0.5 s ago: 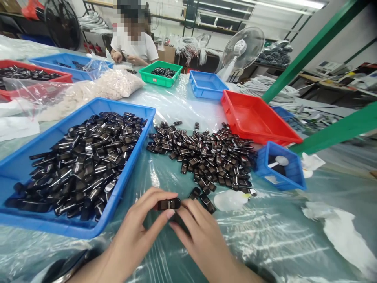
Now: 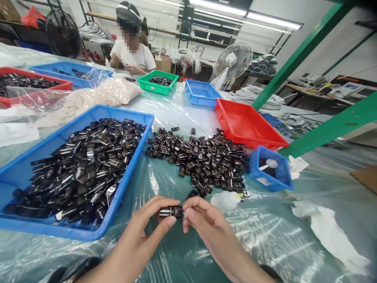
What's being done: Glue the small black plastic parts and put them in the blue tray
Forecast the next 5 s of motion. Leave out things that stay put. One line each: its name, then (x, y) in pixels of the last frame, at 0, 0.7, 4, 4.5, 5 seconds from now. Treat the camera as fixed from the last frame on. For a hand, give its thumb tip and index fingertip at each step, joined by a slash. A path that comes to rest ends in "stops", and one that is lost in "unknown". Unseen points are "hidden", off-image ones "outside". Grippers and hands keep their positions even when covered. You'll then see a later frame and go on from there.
small black plastic part: (171, 212) (174, 223) hidden hidden hidden
small black plastic part: (192, 195) (192, 195) (192, 195) (188, 202) (181, 203)
left hand: (174, 213)/(182, 204) (178, 226)/(186, 215) (187, 219)/(189, 198) (185, 210)/(190, 201) (176, 206)/(189, 202)
right hand: (187, 204)/(183, 210) (190, 214)/(184, 216) unknown

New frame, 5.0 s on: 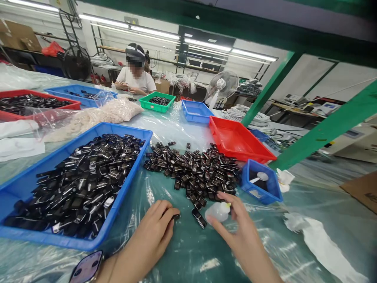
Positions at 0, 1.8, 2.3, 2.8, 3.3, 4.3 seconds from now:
translucent glue bottle with yellow nozzle: (217, 213) (215, 239) (213, 235) (213, 235) (213, 233) (216, 231)
small black plastic part: (176, 216) (171, 215) (172, 221) (172, 221) (174, 224) (177, 217)
left hand: (171, 219)/(184, 214) (177, 221)/(176, 217) (179, 231)/(178, 223) (181, 230)/(178, 223) (181, 234)/(180, 226) (175, 221)/(185, 212)
right hand: (214, 214)/(218, 196) (205, 242)/(205, 222) (206, 241)/(203, 222) (201, 241)/(202, 221) (205, 240)/(202, 221) (208, 239)/(206, 218)

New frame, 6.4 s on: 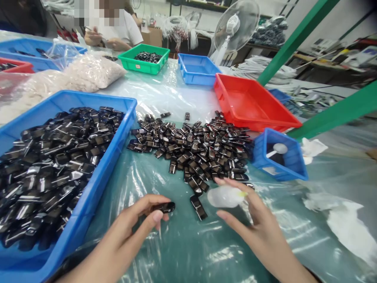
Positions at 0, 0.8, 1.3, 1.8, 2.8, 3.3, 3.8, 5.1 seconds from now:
small black plastic part: (164, 208) (163, 207) (166, 217) (171, 241) outside outside hidden hidden
small black plastic part: (198, 208) (198, 208) (198, 208) (198, 208) (198, 208) (198, 208) (198, 208) (154, 223)
left hand: (161, 208)/(169, 204) (162, 211)/(165, 200) (166, 222)/(172, 209) (166, 244)/(182, 232) outside/(190, 282) unknown
right hand: (223, 204)/(226, 181) (270, 194)/(263, 195) (274, 199)/(275, 200) (196, 264)/(198, 263) outside/(195, 275) outside/(194, 278) (231, 205)/(253, 180) (208, 249)/(203, 265)

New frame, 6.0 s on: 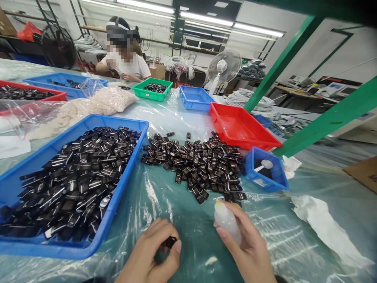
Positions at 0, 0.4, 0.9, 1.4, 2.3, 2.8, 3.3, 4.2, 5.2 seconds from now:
translucent glue bottle with yellow nozzle: (227, 223) (223, 234) (225, 244) (224, 241) (224, 242) (225, 244) (228, 241) (229, 239) (215, 209)
small black plastic part: (169, 243) (175, 229) (170, 229) (176, 240) (177, 243) (176, 244) (181, 236) (176, 229) (157, 202)
left hand: (177, 237)/(173, 255) (173, 229)/(186, 229) (173, 233)/(180, 220) (182, 242)/(188, 232) (180, 249)/(189, 234) (181, 249)/(189, 230) (174, 240)/(187, 224) (173, 231)/(181, 220) (156, 200)/(162, 198)
right hand: (218, 222)/(217, 205) (215, 241)/(214, 217) (217, 255)/(211, 227) (217, 267)/(212, 225) (222, 261)/(212, 226) (223, 266)/(213, 227) (227, 264)/(217, 225) (225, 250)/(217, 223) (164, 233)/(160, 231)

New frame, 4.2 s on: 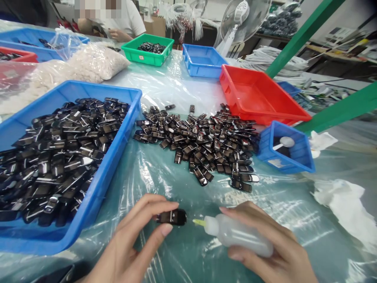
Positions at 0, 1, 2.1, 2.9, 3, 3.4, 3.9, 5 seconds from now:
translucent glue bottle with yellow nozzle: (239, 236) (221, 195) (221, 195) (221, 195) (221, 195) (221, 195) (221, 195) (226, 206)
small black plastic part: (171, 217) (148, 187) (165, 215) (164, 224) (165, 225) (167, 235) hidden hidden
left hand: (168, 220)/(178, 207) (147, 185)/(156, 182) (160, 218)/(172, 208) (160, 225)/(174, 215) (159, 227)/(174, 217) (162, 240)/(178, 230) (124, 192)/(129, 156) (172, 179)/(175, 187)
right hand: (231, 243)/(223, 213) (159, 217)/(155, 214) (183, 211)/(181, 216) (183, 218)/(182, 223) (183, 218)/(180, 214) (177, 227)/(168, 212) (232, 214)/(272, 180) (221, 212)/(214, 190)

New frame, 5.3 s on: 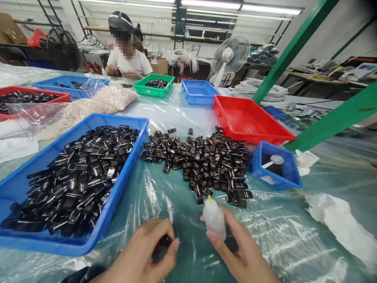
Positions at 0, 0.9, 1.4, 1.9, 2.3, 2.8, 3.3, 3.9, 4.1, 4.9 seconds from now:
translucent glue bottle with yellow nozzle: (214, 221) (220, 250) (221, 252) (220, 255) (222, 257) (222, 257) (220, 254) (220, 246) stops
small black plastic part: (166, 241) (164, 228) (165, 232) (167, 241) (167, 243) (168, 243) (167, 239) (169, 228) stops
left hand: (174, 236)/(168, 252) (171, 232)/(177, 224) (172, 239)/(178, 228) (177, 250)/(182, 237) (178, 253)/(183, 238) (178, 253)/(183, 237) (178, 250)/(180, 232) (164, 231)/(178, 217) (165, 231)/(179, 219) (163, 233)/(178, 221)
right hand: (209, 227)/(206, 205) (219, 255)/(211, 232) (218, 260)/(211, 234) (215, 277)/(210, 235) (215, 279)/(209, 239) (216, 277)/(210, 238) (212, 273)/(208, 236) (214, 263)/(207, 228) stops

